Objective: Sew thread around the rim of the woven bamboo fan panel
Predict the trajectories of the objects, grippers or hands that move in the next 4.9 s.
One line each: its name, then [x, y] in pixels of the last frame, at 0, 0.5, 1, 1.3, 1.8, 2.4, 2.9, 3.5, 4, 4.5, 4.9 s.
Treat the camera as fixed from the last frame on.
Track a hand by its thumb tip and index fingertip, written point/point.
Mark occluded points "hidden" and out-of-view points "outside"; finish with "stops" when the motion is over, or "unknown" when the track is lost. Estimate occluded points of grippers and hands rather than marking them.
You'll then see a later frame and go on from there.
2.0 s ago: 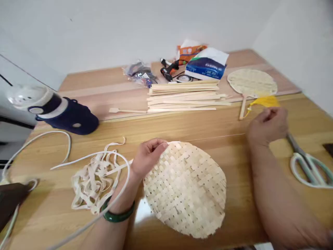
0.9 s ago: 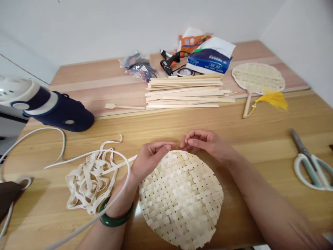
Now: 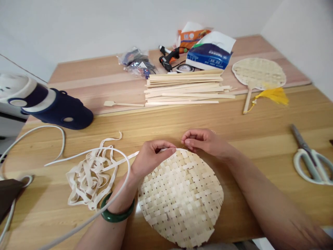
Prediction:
needle with thin white thread: [182, 143] [181, 148] [181, 148] [181, 148] [182, 144] [182, 150] [182, 151] [182, 150] [182, 151] [180, 150] [179, 149]
right hand: [184, 141]/[183, 144] [182, 153]/[183, 152] [183, 152]/[184, 152] [183, 151]/[184, 153] [185, 142]/[184, 147] [184, 150]/[182, 154] [184, 152]/[181, 156] [184, 153]/[183, 156] [184, 152]/[182, 156] [182, 152]/[180, 155] [181, 151]/[178, 155]

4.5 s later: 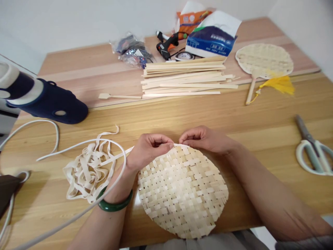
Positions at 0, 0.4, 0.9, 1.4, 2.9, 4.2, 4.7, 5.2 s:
round woven bamboo fan panel: [183, 191] [185, 192] [186, 192] [187, 193] [188, 197] [180, 196] [181, 197] [181, 193]
needle with thin white thread: [180, 143] [178, 142] [177, 141] [177, 141] [177, 144] hidden hidden [189, 140]

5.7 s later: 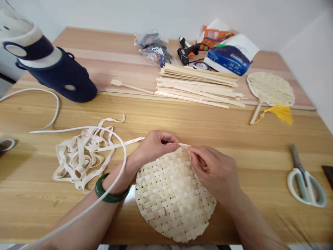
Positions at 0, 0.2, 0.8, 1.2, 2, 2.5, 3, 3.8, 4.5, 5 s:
round woven bamboo fan panel: [176, 193] [176, 192] [175, 193] [173, 194] [173, 196] [176, 196] [178, 198] [183, 202] stops
needle with thin white thread: [187, 147] [187, 147] [187, 148] [186, 148] [182, 147] [222, 142] [206, 142] [186, 143] [220, 145] [235, 145]
left hand: [179, 146]/[179, 149] [179, 146]/[179, 149] [179, 147]/[179, 150] [178, 148]/[177, 151] [180, 148]/[179, 151] [181, 148]/[179, 152] [182, 147]/[180, 151] [188, 150]/[186, 153] [186, 150]/[184, 153] [186, 152]/[183, 156]
right hand: [195, 155]/[188, 152] [194, 154]/[188, 151] [194, 154]/[188, 152] [193, 155]/[190, 162] [187, 151]/[187, 152] [250, 134]/[241, 127] [199, 232]/[186, 213] [185, 142]/[188, 145] unknown

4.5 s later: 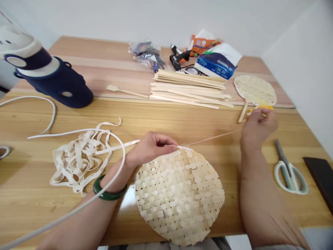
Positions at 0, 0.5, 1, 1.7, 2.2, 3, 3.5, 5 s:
round woven bamboo fan panel: [180, 196] [180, 198] [177, 196] [176, 191] [176, 191] [178, 192] [178, 192] [174, 191]
needle with thin white thread: [212, 143] [226, 143] [211, 143] [182, 143] [185, 147] [184, 146] [182, 147] [214, 146]

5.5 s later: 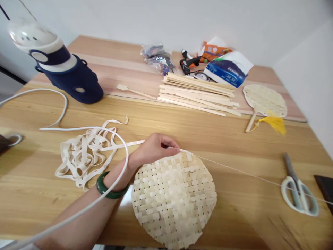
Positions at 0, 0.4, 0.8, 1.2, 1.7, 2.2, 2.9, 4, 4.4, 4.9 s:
needle with thin white thread: [205, 152] [196, 151] [188, 151] [187, 152] stops

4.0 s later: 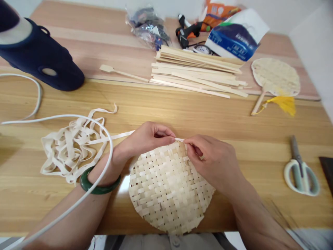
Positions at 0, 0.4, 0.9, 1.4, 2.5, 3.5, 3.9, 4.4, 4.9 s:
round woven bamboo fan panel: [172, 187] [172, 186] [171, 187] [172, 186] [173, 186] [182, 192] [182, 196] [181, 194] [180, 194]
needle with thin white thread: [184, 142] [183, 142] [183, 142] [187, 144] [188, 138] [188, 147] [185, 150] [185, 150] [183, 149]
left hand: [177, 141]/[177, 144] [178, 141]/[177, 144] [178, 141]/[176, 144] [179, 139]/[178, 141] [177, 141]/[176, 143] [181, 137]/[182, 137] [177, 135]/[177, 144] [178, 141]/[175, 144] [178, 142]/[179, 143]
right hand: [192, 145]/[188, 148] [191, 145]/[187, 148] [192, 146]/[186, 148] [194, 148]/[189, 148] [194, 142]/[189, 140] [194, 148]/[188, 152] [192, 151]/[185, 154] stops

